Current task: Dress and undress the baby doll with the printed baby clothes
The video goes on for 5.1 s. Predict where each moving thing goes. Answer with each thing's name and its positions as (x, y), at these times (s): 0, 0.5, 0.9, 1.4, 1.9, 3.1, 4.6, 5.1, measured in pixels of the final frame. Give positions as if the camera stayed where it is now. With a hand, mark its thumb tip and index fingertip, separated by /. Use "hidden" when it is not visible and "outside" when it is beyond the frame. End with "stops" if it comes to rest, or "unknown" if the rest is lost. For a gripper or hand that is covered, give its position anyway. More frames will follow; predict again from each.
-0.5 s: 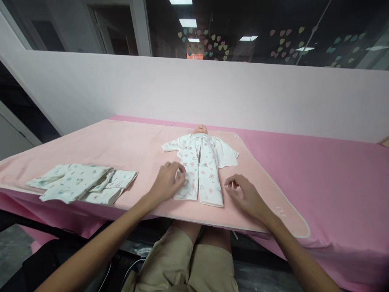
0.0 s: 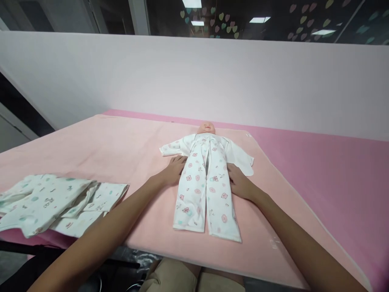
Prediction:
white baby pants with pink print: (207, 182) (206, 185) (207, 180) (204, 180) (203, 181) (203, 199) stops
white baby shirt with pink print: (230, 151) (230, 151) (230, 151) (230, 151) (230, 151) (207, 150) stops
left hand: (190, 174)/(193, 170) (176, 162)/(181, 165) (192, 172)/(192, 173) (189, 177)/(188, 178) (186, 175)/(183, 177) (187, 163)/(188, 157) (180, 172)/(185, 165) (182, 172)/(181, 165)
right hand: (223, 177)/(216, 177) (230, 177)/(228, 182) (225, 176)/(217, 176) (218, 177)/(223, 181) (224, 179)/(229, 182) (224, 173)/(224, 166) (215, 141)/(217, 142) (229, 175)/(231, 173)

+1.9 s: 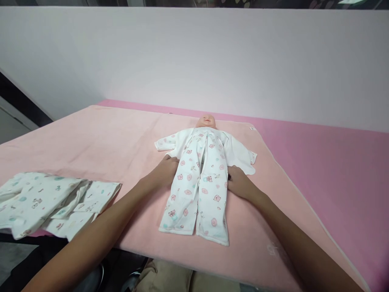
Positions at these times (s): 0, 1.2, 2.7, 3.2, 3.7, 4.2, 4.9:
white baby pants with pink print: (199, 182) (198, 202) stops
white baby shirt with pink print: (231, 147) (205, 147) (203, 149) (204, 149) (205, 150) (205, 143) (205, 152)
left hand: (182, 173)/(178, 176) (182, 162)/(183, 155) (175, 171)/(181, 163) (177, 171)/(176, 163) (175, 172)/(168, 179) (196, 165)/(197, 164) (201, 146)/(201, 150)
right hand: (223, 178)/(227, 182) (221, 174)/(223, 167) (213, 137)/(216, 139) (227, 175)/(230, 174) (227, 183)/(240, 193) (209, 162)/(213, 165) (208, 148)/(210, 147)

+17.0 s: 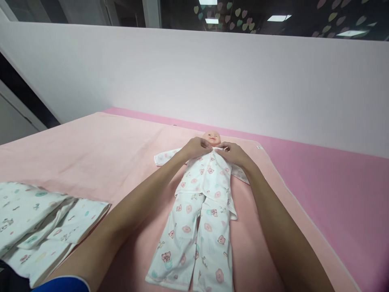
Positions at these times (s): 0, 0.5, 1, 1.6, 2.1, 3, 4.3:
left hand: (212, 150)/(211, 150) (212, 150)/(206, 154) (212, 146)/(211, 148) (214, 144)/(211, 145) (213, 143)/(212, 144) (210, 148)/(201, 143) (162, 155)/(154, 160)
right hand: (216, 150)/(215, 150) (213, 149)/(215, 150) (214, 148)/(215, 149) (216, 145)/(215, 147) (215, 144)/(215, 147) (226, 152)/(229, 148) (266, 177)/(270, 172)

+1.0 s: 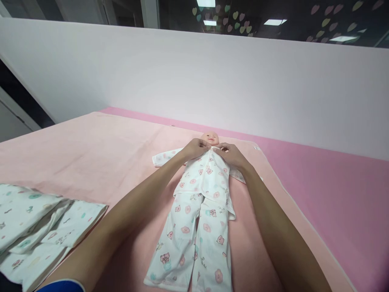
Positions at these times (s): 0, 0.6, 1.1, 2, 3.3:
left hand: (211, 147)/(209, 149) (213, 145)/(210, 145) (212, 144)/(211, 145) (208, 148)/(200, 144) (161, 155)/(152, 160)
right hand: (213, 149)/(213, 150) (215, 146)/(213, 147) (214, 144)/(214, 148) (225, 153)/(228, 149) (264, 178)/(268, 172)

